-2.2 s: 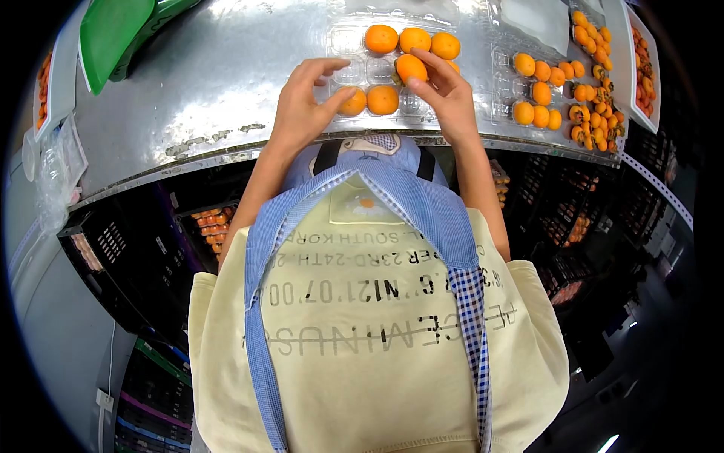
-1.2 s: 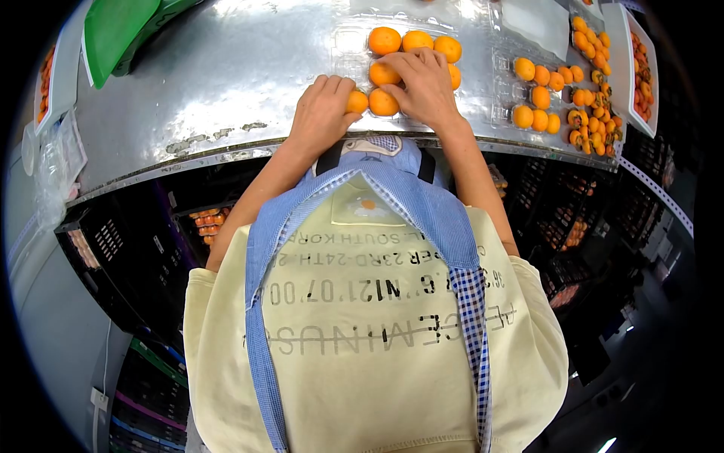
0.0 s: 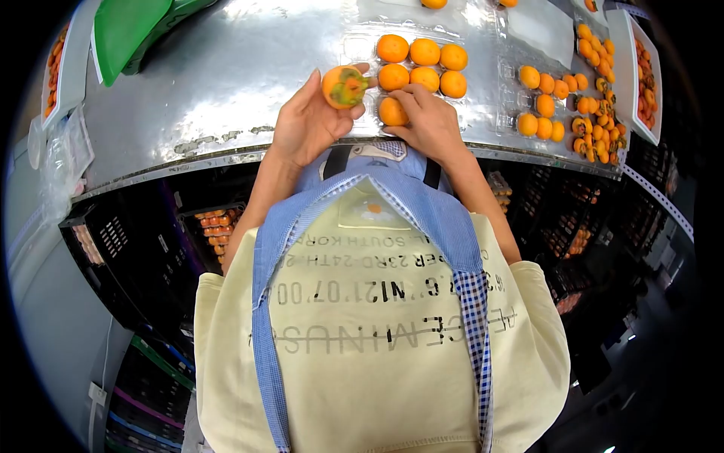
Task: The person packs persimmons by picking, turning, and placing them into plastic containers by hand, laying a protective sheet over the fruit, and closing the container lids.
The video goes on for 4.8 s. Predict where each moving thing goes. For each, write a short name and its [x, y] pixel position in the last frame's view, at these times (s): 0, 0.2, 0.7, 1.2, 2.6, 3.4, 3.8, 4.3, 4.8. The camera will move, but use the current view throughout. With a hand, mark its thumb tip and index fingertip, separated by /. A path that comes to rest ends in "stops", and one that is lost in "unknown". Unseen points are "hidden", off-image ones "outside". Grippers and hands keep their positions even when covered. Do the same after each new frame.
orange persimmon: [344, 87] [346, 90] [350, 102] [355, 93] [375, 115] [400, 112] [401, 111] [401, 99] [401, 99]
orange persimmon: [394, 111] [405, 104] [413, 104] [412, 97] [425, 114] [426, 101] stops
left hand: [319, 70]/[363, 66] [317, 68]/[365, 69] [329, 72]/[377, 87] [332, 72]/[373, 72] [388, 132]/[379, 99] [400, 129]/[401, 98] [403, 123]/[403, 101] [405, 112]/[396, 89] [458, 110]/[464, 94]
right hand: [391, 127]/[393, 94] [402, 112]/[405, 89] [442, 87]/[395, 87] [439, 85]/[398, 81] [420, 127]/[433, 102] [469, 130]/[467, 119] [464, 120]/[466, 103] [505, 117]/[512, 95] [530, 139]/[541, 116]

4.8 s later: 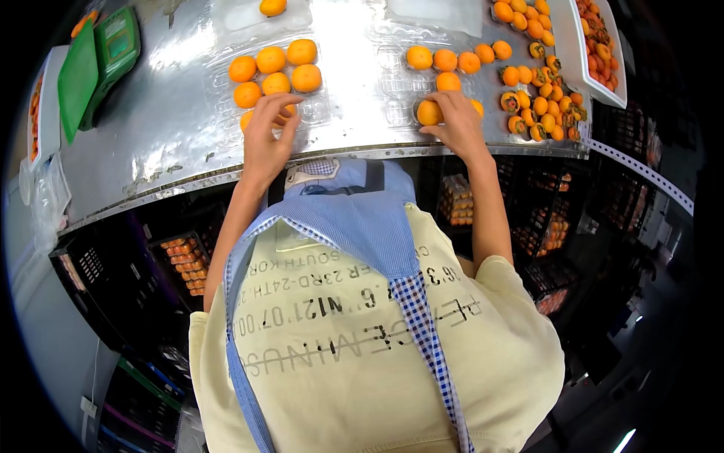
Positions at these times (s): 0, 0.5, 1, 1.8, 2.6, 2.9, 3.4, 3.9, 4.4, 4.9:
orange persimmon: [429, 112] [370, 112] [342, 104] [333, 104] [319, 107] [308, 109] stops
left hand: [297, 118]/[298, 100] [367, 128]/[365, 92] [321, 105]/[344, 99] [339, 119]/[319, 83] [251, 126]/[238, 106] [249, 130]/[245, 116] [260, 127]/[256, 113] [264, 127]/[262, 114] [264, 126]/[261, 114] [271, 125]/[271, 114]
right hand: [427, 127]/[432, 96] [364, 137]/[377, 89] [357, 95]/[348, 83] [357, 96]/[344, 82] [321, 125]/[318, 92] [315, 123]/[303, 96] [316, 122]/[312, 90] [320, 120]/[314, 94] [408, 55]/[415, 38] [451, 90]/[468, 79]

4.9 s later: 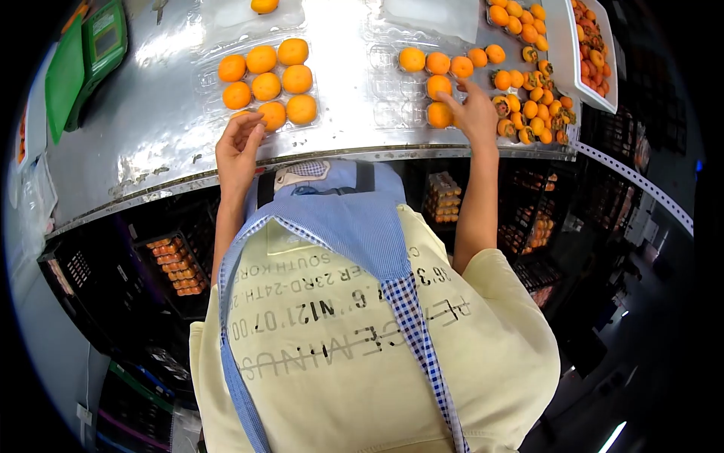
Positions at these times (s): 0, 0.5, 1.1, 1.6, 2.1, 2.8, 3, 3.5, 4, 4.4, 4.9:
orange persimmon: [439, 87] [451, 80] [323, 107] [316, 107] [314, 106] [310, 106] [308, 108] [310, 102] [317, 103] stops
left hand: [260, 128]/[261, 117] [266, 129]/[264, 114] [337, 137]/[311, 84] [333, 129]/[303, 89] [329, 129]/[301, 88] [323, 124]/[300, 87] [319, 126]/[299, 90] [325, 121]/[304, 85] [314, 118]/[308, 87] [316, 120]/[308, 88] [291, 98]/[308, 91]
right hand: [443, 94]/[461, 84] [452, 79]/[457, 70] [350, 99]/[329, 92] [319, 122]/[317, 85] [321, 124]/[316, 86] [317, 130]/[315, 85] [308, 134]/[311, 87] [319, 106]/[320, 84] [325, 98]/[320, 86] [320, 100]/[322, 85] [315, 103]/[320, 89]

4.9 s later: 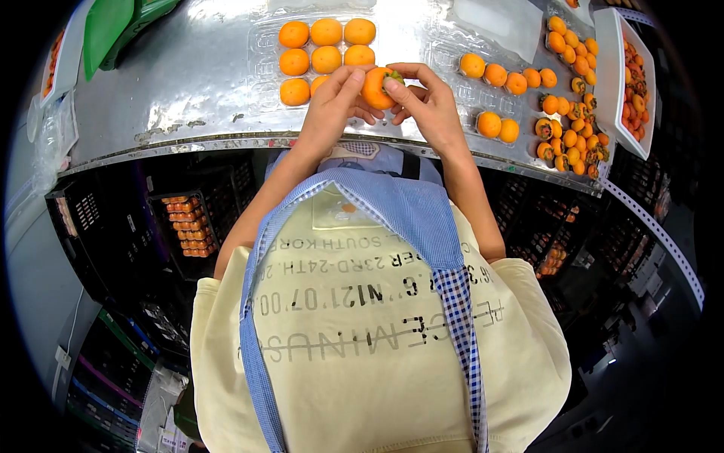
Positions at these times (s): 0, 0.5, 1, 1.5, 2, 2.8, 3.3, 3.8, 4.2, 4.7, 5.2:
orange persimmon: [382, 88] [385, 84] [385, 84] [382, 83] [385, 76] [343, 78] [350, 85] [311, 54] [257, 38] [262, 37] [264, 38]
left hand: [361, 73]/[376, 71] [369, 77]/[381, 65] [388, 106]/[381, 65] [389, 108]/[369, 60] [379, 90]/[368, 56] [318, 60]/[368, 58] [329, 62]/[374, 71] [292, 47]/[317, 38] [265, 47]/[255, 20] [265, 48]/[257, 21] [258, 52]/[263, 22]
right hand: [387, 84]/[389, 72] [392, 89]/[391, 65] [389, 92]/[389, 62] [389, 100]/[388, 60] [385, 97]/[394, 63] [392, 94]/[396, 68] [382, 99]/[371, 84] [397, 88]/[390, 77] [386, 84]/[376, 76] [385, 85]/[375, 79] [382, 90]/[372, 84]

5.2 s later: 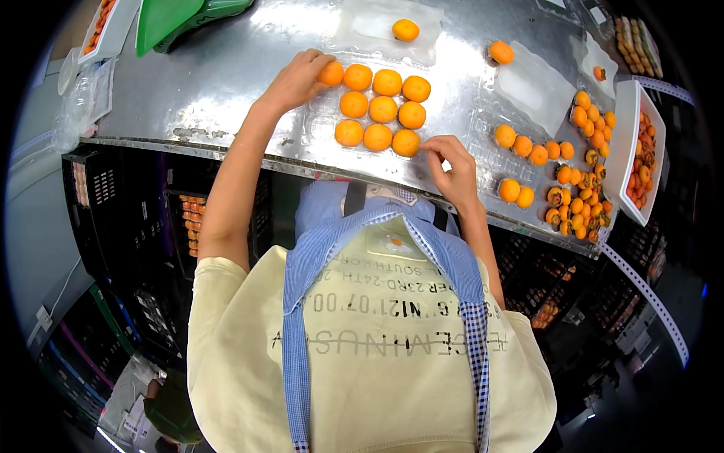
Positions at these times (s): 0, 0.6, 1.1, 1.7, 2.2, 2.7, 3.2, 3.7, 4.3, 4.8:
orange persimmon: [539, 154] [539, 154] [539, 154] [540, 157] [541, 175] [420, 141] [403, 131] [374, 134] [370, 126] [357, 128]
left hand: [322, 85]/[333, 57] [326, 79]/[335, 49] [398, 113]/[414, 98] [439, 155]/[450, 144] [448, 168]/[459, 158] [396, 159]/[406, 121] [336, 142]/[341, 115] [358, 139]/[367, 116] [366, 137]/[360, 108] [336, 118]/[364, 115]
right hand: [433, 153]/[426, 146] [463, 166]/[463, 158] [523, 209]/[538, 192] [538, 168]/[545, 147] [554, 187]/[535, 165] [444, 147]/[406, 136] [391, 150]/[409, 117] [367, 155]/[383, 118] [368, 149]/[374, 122] [364, 149]/[373, 118]

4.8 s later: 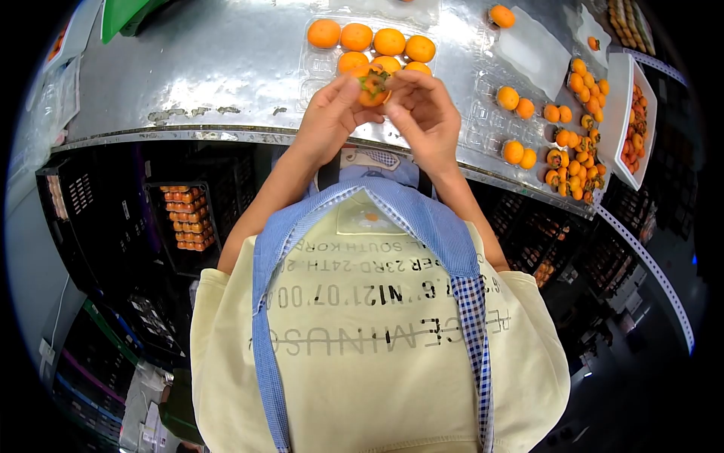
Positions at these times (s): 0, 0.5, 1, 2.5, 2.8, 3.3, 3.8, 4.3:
orange persimmon: [372, 87] [322, 62] stops
orange persimmon: [524, 108] [524, 108] [524, 108] [524, 108] [525, 108] [522, 98] [420, 83] [424, 85]
left hand: [348, 77]/[376, 73] [322, 62]/[318, 44] [330, 70]/[318, 47] [305, 60]/[304, 45] [320, 58]/[322, 49] [369, 74]/[370, 54] [436, 107]/[431, 65] [407, 78]/[421, 74]
right hand: [386, 109]/[396, 74] [395, 102]/[397, 80] [401, 109]/[398, 96] [531, 118]/[535, 113] [522, 110]/[537, 106] [531, 109]/[534, 85] [443, 92]/[433, 78] [430, 106]/[434, 69]

